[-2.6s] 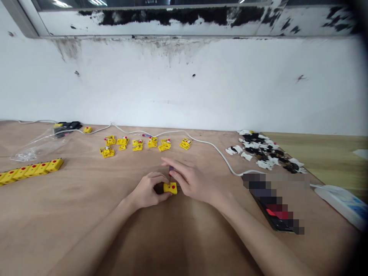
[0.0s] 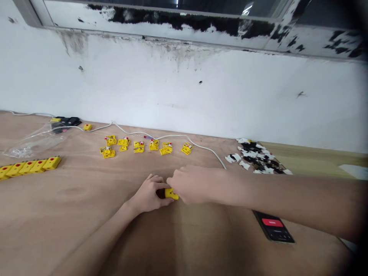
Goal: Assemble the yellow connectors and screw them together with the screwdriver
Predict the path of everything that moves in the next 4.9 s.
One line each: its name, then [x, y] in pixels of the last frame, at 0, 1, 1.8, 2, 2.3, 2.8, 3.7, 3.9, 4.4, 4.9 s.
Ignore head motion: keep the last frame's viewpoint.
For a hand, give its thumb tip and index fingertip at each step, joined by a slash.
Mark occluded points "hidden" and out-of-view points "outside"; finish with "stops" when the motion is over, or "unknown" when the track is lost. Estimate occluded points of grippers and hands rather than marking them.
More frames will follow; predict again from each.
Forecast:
purple-handled screwdriver: hidden [173, 171] [184, 189] [188, 188] [189, 187] [188, 188] [188, 187] [187, 188] [192, 185] [187, 178]
assembled yellow connector with red button: [171, 194] [143, 182] [57, 159] [62, 159] stops
yellow connector base shell: [109, 154] [109, 154] [109, 154] [109, 154] [108, 151] [109, 153] [110, 155] [110, 154] [151, 184] [177, 198]
large yellow connector cover: hidden hidden hidden hidden hidden hidden hidden hidden [153, 175] [180, 186]
left hand: [172, 201]/[174, 192] [143, 187]/[140, 181] [70, 158]/[49, 152] [98, 159]/[95, 150] [117, 149]/[109, 137] [119, 147]/[110, 136] [109, 145]/[104, 137] [115, 153]/[111, 146] [154, 186]/[157, 172] [171, 201]/[176, 181]
right hand: [183, 190]/[185, 194] [176, 170]/[174, 177] [185, 188]/[181, 188] [186, 189]/[186, 188] [187, 188]/[187, 188] [186, 189]/[185, 189] [187, 188]/[185, 189] [186, 189]/[185, 189] [192, 186]/[189, 185] [188, 198]/[184, 186]

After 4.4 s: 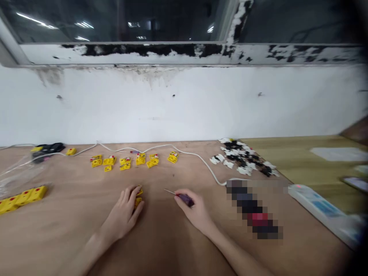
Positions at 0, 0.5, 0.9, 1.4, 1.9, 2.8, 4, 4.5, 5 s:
purple-handled screwdriver: [178, 196] [172, 189] [173, 190] [179, 186] [184, 184] hidden [183, 194] [180, 194] [179, 194]
yellow connector base shell: [138, 202] [164, 213] [163, 214] [162, 212] [162, 212] [165, 219] [167, 211] [171, 226] [173, 235]
large yellow connector cover: [140, 192] [167, 200] [167, 202] [175, 197] [176, 194] [185, 187] [181, 190] stops
small yellow connector cover: hidden [156, 208] [154, 211] [153, 204] [149, 200] hidden hidden [141, 203] [141, 203]
red and white push button: hidden hidden [168, 200] [164, 190] stops
left hand: [141, 204]/[143, 188] [159, 217]/[161, 194] [155, 218]/[160, 207] [153, 204]/[154, 201] [151, 201]/[151, 195] [157, 223]/[164, 216] [161, 219]/[165, 214] [162, 236]/[168, 227] [163, 244]/[158, 243]
right hand: [177, 197]/[175, 197] [176, 210]/[170, 198] [171, 206]/[170, 198] [179, 200]/[171, 189] [181, 197]/[177, 185] [189, 189]/[187, 180] [186, 194]/[181, 192] [180, 197]/[175, 191] [171, 191]/[167, 190]

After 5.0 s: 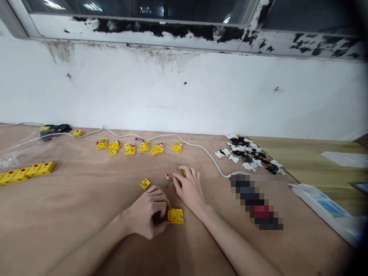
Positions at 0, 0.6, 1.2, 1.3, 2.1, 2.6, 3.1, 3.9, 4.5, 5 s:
yellow connector base shell: [175, 216] [165, 197] [165, 195] [165, 195] [165, 194] [165, 194] [165, 195] [169, 205] stops
small metal contact: hidden [177, 192] [173, 201] [173, 201] [170, 210] [168, 212] [169, 211] [175, 202] hidden hidden
left hand: [165, 223]/[161, 221] [159, 204]/[158, 200] [159, 202]/[161, 196] [159, 202]/[162, 196] [159, 201]/[162, 195] [159, 202]/[162, 195] [158, 202]/[163, 193] [161, 211]/[171, 202] [170, 212]/[180, 208] [170, 212]/[180, 209]
right hand: [175, 177]/[171, 176] [180, 193]/[179, 197] [176, 204]/[175, 207] [177, 204]/[173, 206] [175, 210]/[174, 211] [172, 213]/[170, 213] [171, 213]/[168, 211] [177, 206]/[174, 203] [176, 207]/[175, 205] [175, 208]/[174, 204]

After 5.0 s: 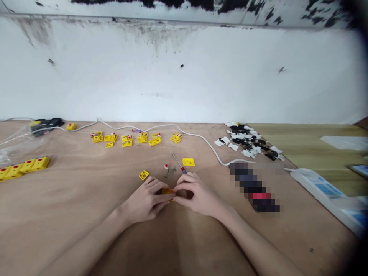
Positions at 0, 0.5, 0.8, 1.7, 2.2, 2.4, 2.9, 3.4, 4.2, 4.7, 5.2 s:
purple-handled screwdriver: [183, 169] [183, 169] [183, 169] [198, 161] [198, 161] [197, 163] [195, 166] [189, 176] [186, 179] stops
left hand: [169, 201]/[179, 198] [169, 201]/[179, 197] [170, 201]/[179, 198] [170, 205]/[178, 201] [169, 205]/[178, 201] [169, 205]/[178, 201] [170, 205]/[178, 201] [170, 204]/[178, 201] [170, 201]/[176, 191] [168, 197]/[172, 197] [166, 193]/[168, 195]
right hand: [174, 198]/[173, 194] [176, 197]/[173, 194] [180, 187]/[176, 182] [207, 160]/[210, 158] [210, 157]/[213, 157] [207, 159]/[209, 158] [207, 159]/[208, 158] [198, 163]/[199, 162] [194, 166]/[194, 165] [198, 166]/[197, 164] [193, 175]/[197, 168]

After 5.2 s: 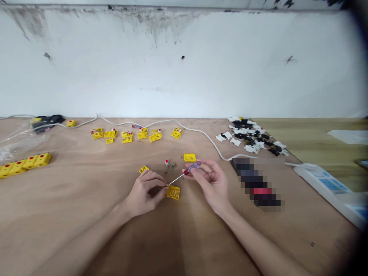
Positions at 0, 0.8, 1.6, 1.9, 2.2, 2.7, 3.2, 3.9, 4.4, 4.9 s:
purple-handled screwdriver: [185, 173] [197, 168] [201, 165] [198, 168] [198, 168] [195, 170] stops
yellow connector base shell: [173, 192] [173, 194] [172, 199] stops
small metal contact: hidden hidden [165, 175] [167, 176] [166, 185] [166, 186] [166, 188] [162, 191] [162, 191] [162, 188]
left hand: [166, 188]/[168, 190] [174, 200]/[180, 188] [173, 202]/[177, 191] [161, 182]/[168, 179] [163, 188]/[166, 186] [162, 188]/[170, 184] [160, 190]/[170, 188] [157, 191]/[158, 191] [161, 195]/[160, 190] [159, 186]/[161, 186]
right hand: [193, 170]/[198, 163] [207, 163]/[214, 156] [209, 160]/[216, 153] [205, 161]/[212, 155] [204, 162]/[209, 156] [201, 165]/[205, 158] [200, 166]/[205, 159] [200, 166]/[205, 159] [200, 165]/[205, 158] [198, 169]/[202, 160]

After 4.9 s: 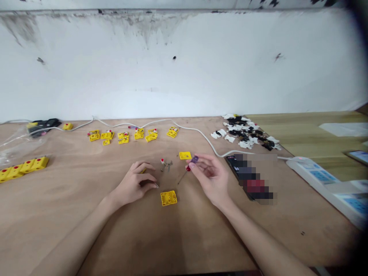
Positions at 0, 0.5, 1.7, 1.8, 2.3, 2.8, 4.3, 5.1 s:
purple-handled screwdriver: [188, 169] [184, 173] [182, 181] [181, 181] [179, 184] [176, 187] [178, 185] [178, 184]
left hand: [155, 184]/[157, 184] [157, 188]/[159, 185] [177, 201]/[177, 194] stops
right hand: [190, 165]/[195, 157] [185, 172]/[188, 163] [184, 180]/[187, 169] [183, 180]/[186, 169] [183, 185]/[184, 174] [180, 188]/[177, 178] [181, 186]/[179, 177] [182, 184]/[176, 176]

